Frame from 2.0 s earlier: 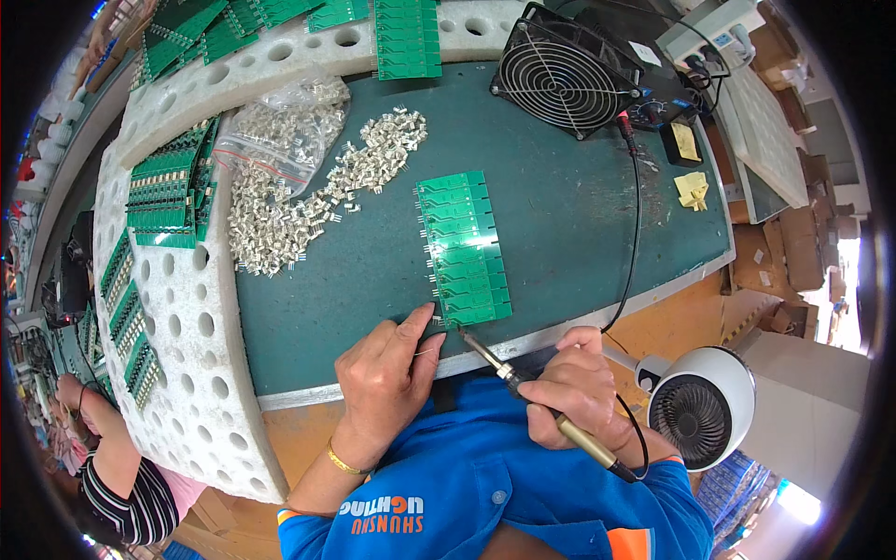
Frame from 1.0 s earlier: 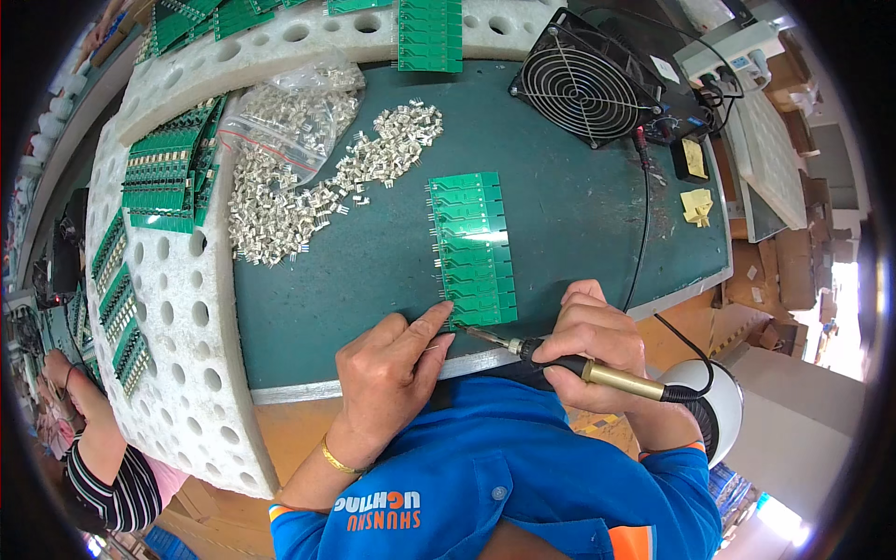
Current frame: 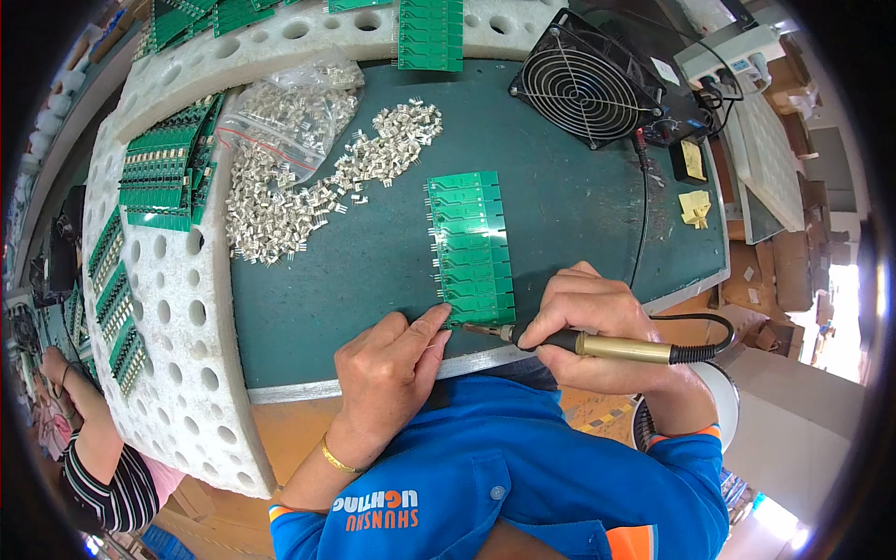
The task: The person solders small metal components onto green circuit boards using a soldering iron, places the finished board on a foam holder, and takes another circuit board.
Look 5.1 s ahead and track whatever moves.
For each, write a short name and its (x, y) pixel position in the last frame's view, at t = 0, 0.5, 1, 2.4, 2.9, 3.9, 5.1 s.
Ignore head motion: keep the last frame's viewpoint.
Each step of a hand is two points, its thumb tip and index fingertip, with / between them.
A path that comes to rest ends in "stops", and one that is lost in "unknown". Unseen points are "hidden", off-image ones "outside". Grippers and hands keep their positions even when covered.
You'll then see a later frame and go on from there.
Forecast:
soldering iron with gold handle: (571, 342) (590, 341) (576, 356) (516, 304) (500, 288) (534, 279) (537, 268)
green circuit board panel: (470, 249) (470, 249) (470, 249) (470, 249) (470, 249) (480, 247) (414, 261)
thin solder wire: (428, 346) (427, 345) (415, 345) (417, 343) (427, 338) (429, 338) (378, 349)
left hand: (439, 335)/(442, 308) (437, 336)/(439, 308) (428, 332)/(425, 316) (430, 331)/(427, 307) (438, 333)/(436, 308) (435, 324)/(436, 314) (402, 343)/(381, 307)
right hand: (545, 357)/(533, 343) (571, 352)/(567, 338) (552, 353)/(556, 336) (487, 323)/(501, 305) (479, 314)/(480, 286) (499, 302)/(516, 278) (486, 298)/(524, 260)

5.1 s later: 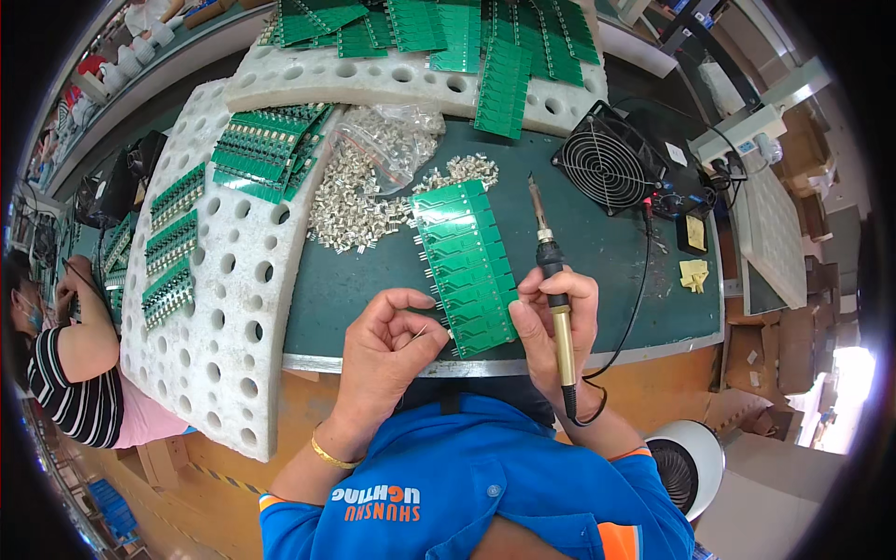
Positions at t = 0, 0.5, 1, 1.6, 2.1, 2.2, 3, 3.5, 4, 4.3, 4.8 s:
soldering iron with gold handle: (554, 287) (549, 288) (543, 291) (553, 290) (550, 291) (550, 291) (539, 295) (530, 301) (527, 304) (521, 307) (471, 310)
green circuit board panel: (468, 266) (462, 271) (459, 274) (472, 269) (471, 271) (471, 270) (467, 270) (461, 272) (457, 277) stops
thin solder wire: (419, 336) (423, 336) (432, 332) (440, 326) (441, 323) (442, 325) (429, 327) (426, 331) (429, 335) stops
left hand: (440, 334)/(429, 303) (448, 331)/(436, 304) (450, 332)/(440, 303) (458, 325)/(448, 295) (458, 322)/(449, 296) (458, 322)/(449, 296) (450, 325)/(441, 291) (449, 331)/(435, 291) (446, 337)/(429, 290) (447, 332)/(426, 298) (444, 334)/(422, 312)
right hand: (514, 305)/(546, 280) (508, 305)/(535, 284) (507, 303)/(529, 288) (515, 296)/(536, 282) (515, 297)/(535, 285) (515, 298)/(534, 286) (509, 300)/(524, 291) (504, 304)/(516, 296) (499, 313)/(511, 300) (495, 319)/(507, 301) (449, 335)/(456, 312)

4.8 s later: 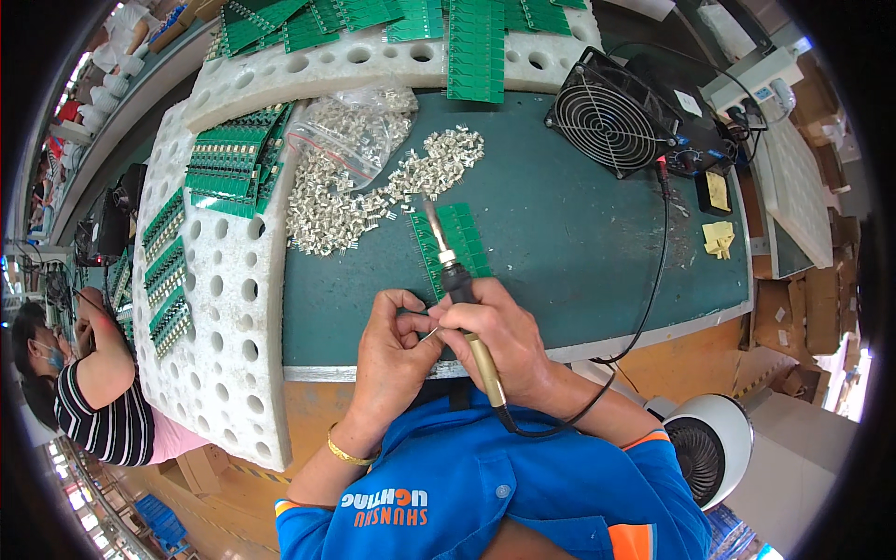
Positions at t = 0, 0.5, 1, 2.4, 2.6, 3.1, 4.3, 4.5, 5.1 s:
soldering iron with gold handle: (463, 305) (454, 308) (474, 303) (552, 378) (551, 378) (549, 375) (548, 386) (548, 383) (549, 374)
left hand: (444, 329)/(417, 307) (447, 331)/(422, 311) (450, 334)/(442, 329) stops
right hand: (444, 333)/(444, 312) (443, 341)/(434, 318) (464, 334)/(455, 311) (546, 393)/(539, 378) (545, 395)/(539, 380) (542, 392)/(536, 375) (536, 406)/(533, 385) (536, 404)/(533, 382) (539, 390)/(535, 376)

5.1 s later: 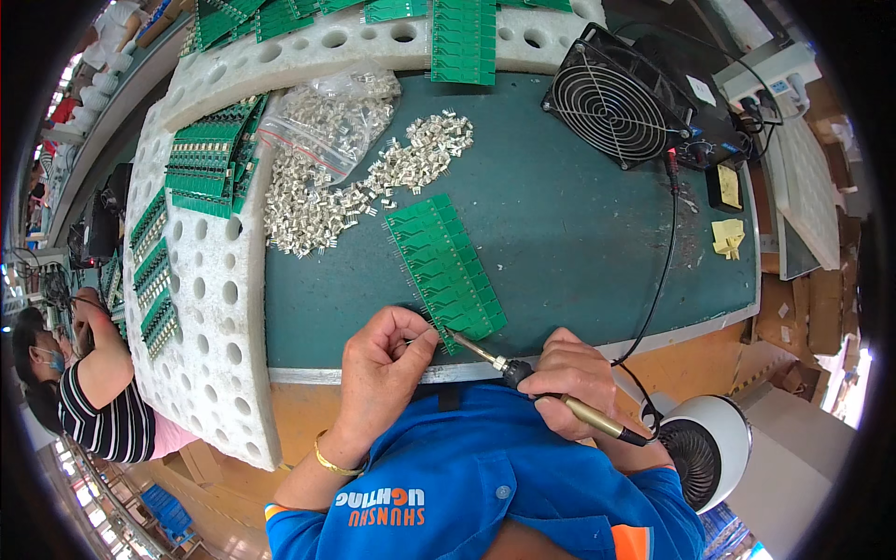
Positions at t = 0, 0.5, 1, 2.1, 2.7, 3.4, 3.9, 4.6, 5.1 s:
soldering iron with gold handle: (540, 384) (544, 390) (547, 384) (562, 364) (560, 320) (556, 308) (554, 310) (571, 337) (560, 348)
right hand: (529, 400)/(525, 386) (535, 405)/(531, 391) (543, 401)/(536, 382) (561, 382)/(560, 360) (549, 328)/(551, 313) (535, 314)/(538, 304) (534, 317)/(538, 309) (559, 355)/(565, 336) (545, 368)/(543, 359)

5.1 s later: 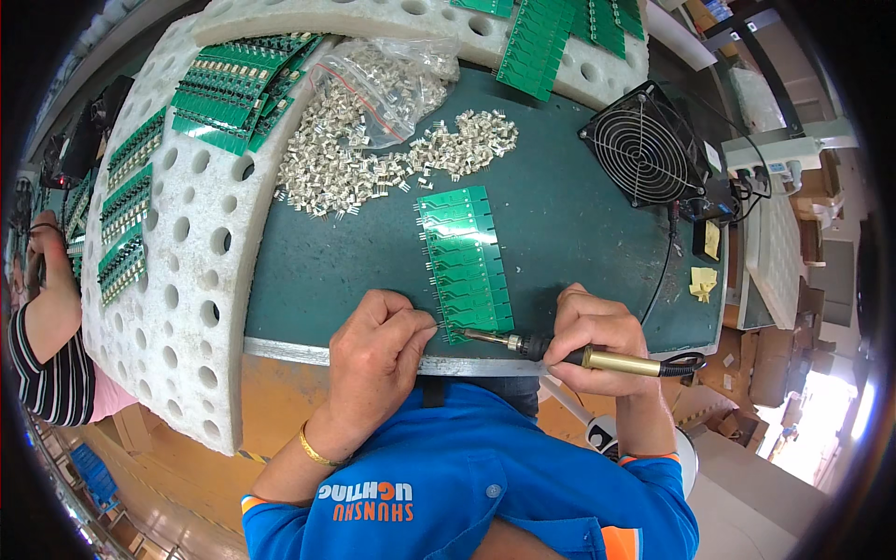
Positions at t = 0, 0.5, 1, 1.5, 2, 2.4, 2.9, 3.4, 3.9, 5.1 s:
soldering iron with gold handle: (567, 353) (562, 350) (565, 349) (585, 332) (539, 316) (556, 303) (531, 306) (531, 297) (521, 297) (524, 213)
green circuit board panel: (465, 263) (465, 263) (465, 263) (465, 263) (462, 264) (465, 265) (463, 267) (459, 273) (455, 277) (470, 292)
thin solder wire: (433, 328) (435, 327) (440, 328) (401, 311) (398, 326) (401, 325) (399, 305) (408, 269) (400, 277) (401, 265)
left hand: (425, 331)/(427, 322) (426, 332)/(429, 323) (425, 331)/(430, 322) (399, 312)/(388, 316) (404, 313)/(395, 312) (408, 317)/(401, 307) (403, 297)/(408, 282) (410, 271)/(413, 259) (420, 271)/(422, 278) (419, 265)/(425, 260)
right hand: (548, 370)/(553, 361) (543, 368)/(546, 359) (545, 364)/(548, 355) (574, 359)/(580, 336) (540, 377)/(519, 308) (552, 354)/(537, 298) (496, 346)/(511, 302) (495, 333)/(514, 295) (493, 323)/(507, 289) (483, 240)/(508, 200)

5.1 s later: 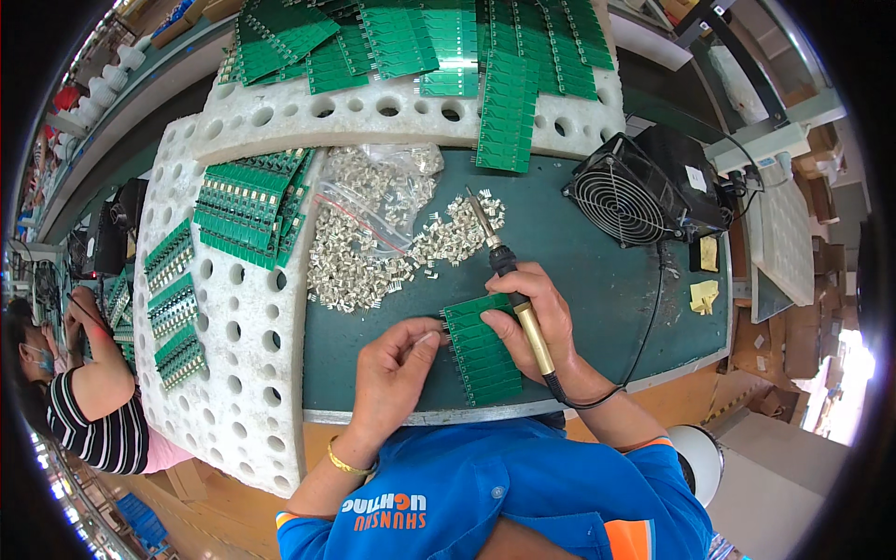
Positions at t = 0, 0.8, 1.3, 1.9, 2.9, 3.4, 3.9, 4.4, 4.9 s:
soldering iron with gold handle: (514, 287) (500, 295) (539, 347) (537, 346) (536, 349) (530, 355) (547, 348) (546, 350) (539, 362)
thin solder wire: (421, 339) (420, 316) stops
left hand: (436, 338)/(441, 330) (438, 312)/(441, 309) (438, 311)/(442, 314) (439, 312)/(441, 316) (439, 312)/(441, 316) (440, 312)/(442, 316) (438, 312)/(439, 313) (438, 312)/(439, 312) (439, 323)/(435, 311)
right hand: (484, 312)/(498, 282) (479, 316)/(484, 286) (546, 370)/(524, 342) (536, 361)/(522, 339) (532, 359)/(524, 342) (524, 364)/(521, 348) (555, 359)/(539, 342) (550, 359)/(533, 342) (535, 377)/(527, 354)

